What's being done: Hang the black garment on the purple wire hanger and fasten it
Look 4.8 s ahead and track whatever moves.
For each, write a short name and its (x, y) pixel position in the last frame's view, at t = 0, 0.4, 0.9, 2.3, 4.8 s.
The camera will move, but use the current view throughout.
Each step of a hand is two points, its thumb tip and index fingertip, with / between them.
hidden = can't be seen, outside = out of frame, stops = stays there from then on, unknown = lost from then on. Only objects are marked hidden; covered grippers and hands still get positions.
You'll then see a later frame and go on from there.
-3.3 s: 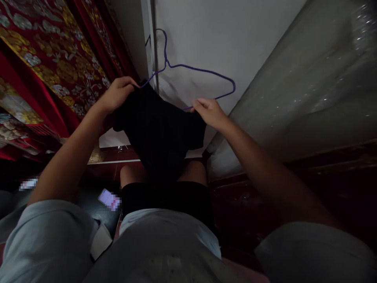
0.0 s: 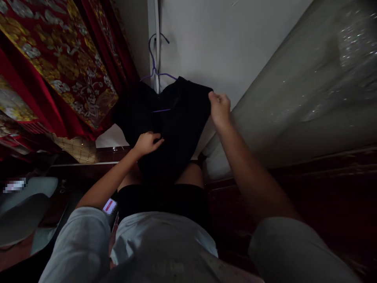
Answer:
black garment: (166, 128) (164, 123) (165, 125) (165, 131) (143, 151)
left hand: (163, 139)/(158, 141) (164, 146)/(155, 140) (169, 149)/(170, 143) (168, 90)/(169, 88) (118, 131)/(117, 130)
right hand: (208, 92)/(213, 91) (169, 145)/(169, 143) (170, 151)/(169, 148) (175, 117)/(174, 107) unknown

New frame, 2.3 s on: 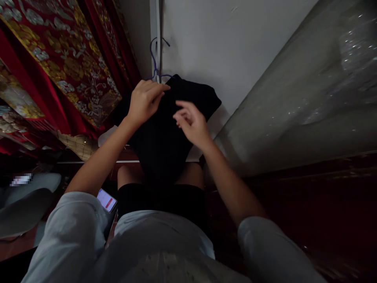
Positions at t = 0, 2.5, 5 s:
black garment: (164, 132) (142, 151) (154, 142)
left hand: (166, 92)/(168, 91) (120, 131)/(118, 130) (137, 89)/(135, 94)

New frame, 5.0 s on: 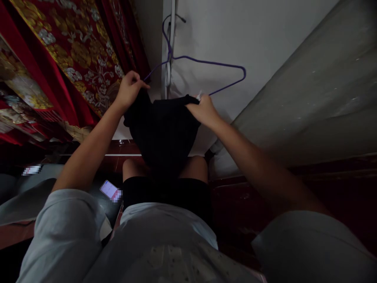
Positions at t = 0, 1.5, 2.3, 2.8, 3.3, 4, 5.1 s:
black garment: (162, 134) (175, 118) (179, 106) (177, 97) (143, 150) (164, 124) (172, 115)
purple wire hanger: (171, 61) (167, 61) (159, 48) (148, 43) (124, 106) (183, 64) (175, 62)
left hand: (145, 76)/(142, 81) (133, 82)/(129, 92) (135, 79)/(137, 73) (137, 72)/(131, 75) (158, 95)/(163, 84) (114, 68)/(128, 83) (171, 136)/(167, 143)
right hand: (185, 104)/(188, 102) (266, 50)/(228, 58) (235, 28)/(206, 37) (234, 7)/(195, 33) unknown

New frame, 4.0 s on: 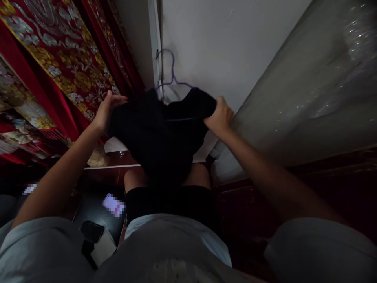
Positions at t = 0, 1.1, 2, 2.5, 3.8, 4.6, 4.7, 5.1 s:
black garment: (162, 135) (168, 126) (171, 130) (172, 129) (171, 130) (169, 130) stops
purple wire hanger: (174, 83) (166, 82) stops
left hand: (113, 90)/(127, 102) (170, 146)/(167, 153) (172, 164)/(170, 159) (171, 161)/(172, 159) (171, 161)/(172, 161) (169, 161)/(167, 161) (169, 157)/(166, 154) (171, 151)/(171, 151)
right hand: (203, 114)/(209, 104) (177, 134)/(177, 132) (170, 155)/(175, 166) (173, 158)/(175, 160) (174, 145)/(177, 149) (176, 150)/(173, 151) (174, 151)/(170, 151) (176, 143)/(174, 143)

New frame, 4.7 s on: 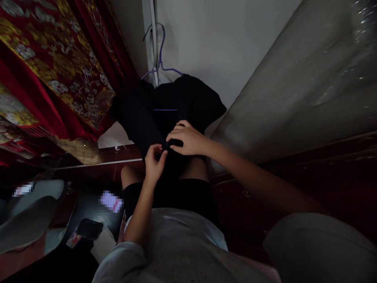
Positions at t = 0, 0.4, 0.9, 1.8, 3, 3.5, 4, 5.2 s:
black garment: (165, 123) (164, 120) (166, 121) (164, 119) (170, 124) (157, 113) (165, 131) (159, 143)
left hand: (166, 151)/(163, 148) (168, 145)/(168, 145) (167, 146)/(167, 144) (162, 144)/(161, 142) (168, 90)/(169, 91) unknown
right hand: (171, 145)/(167, 144) (173, 136)/(171, 136) (167, 143)/(172, 147) (163, 144)/(165, 151) (167, 80)/(171, 94) (163, 111)/(167, 120) (169, 128)/(173, 134) (162, 108)/(159, 109)

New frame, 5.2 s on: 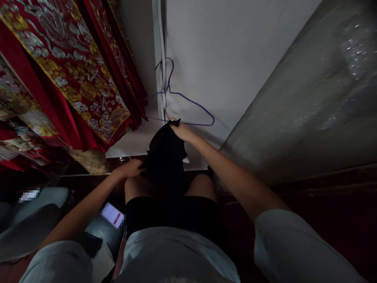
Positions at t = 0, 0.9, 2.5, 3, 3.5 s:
black garment: (165, 157) (183, 152) (182, 138) (175, 138) (171, 140)
purple wire hanger: (168, 93) (189, 83) (173, 89) stops
left hand: (145, 170)/(143, 172) (147, 146)/(149, 142) (139, 115)/(142, 114) (126, 117)/(128, 114) (127, 129)/(129, 129)
right hand: (170, 125)/(166, 125) (202, 118)/(210, 121) (232, 96)/(231, 102) unknown

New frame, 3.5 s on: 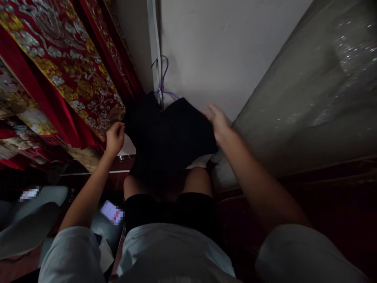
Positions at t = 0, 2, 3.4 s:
left hand: (125, 127)/(127, 127) (159, 143)/(161, 131) (168, 162)/(166, 165)

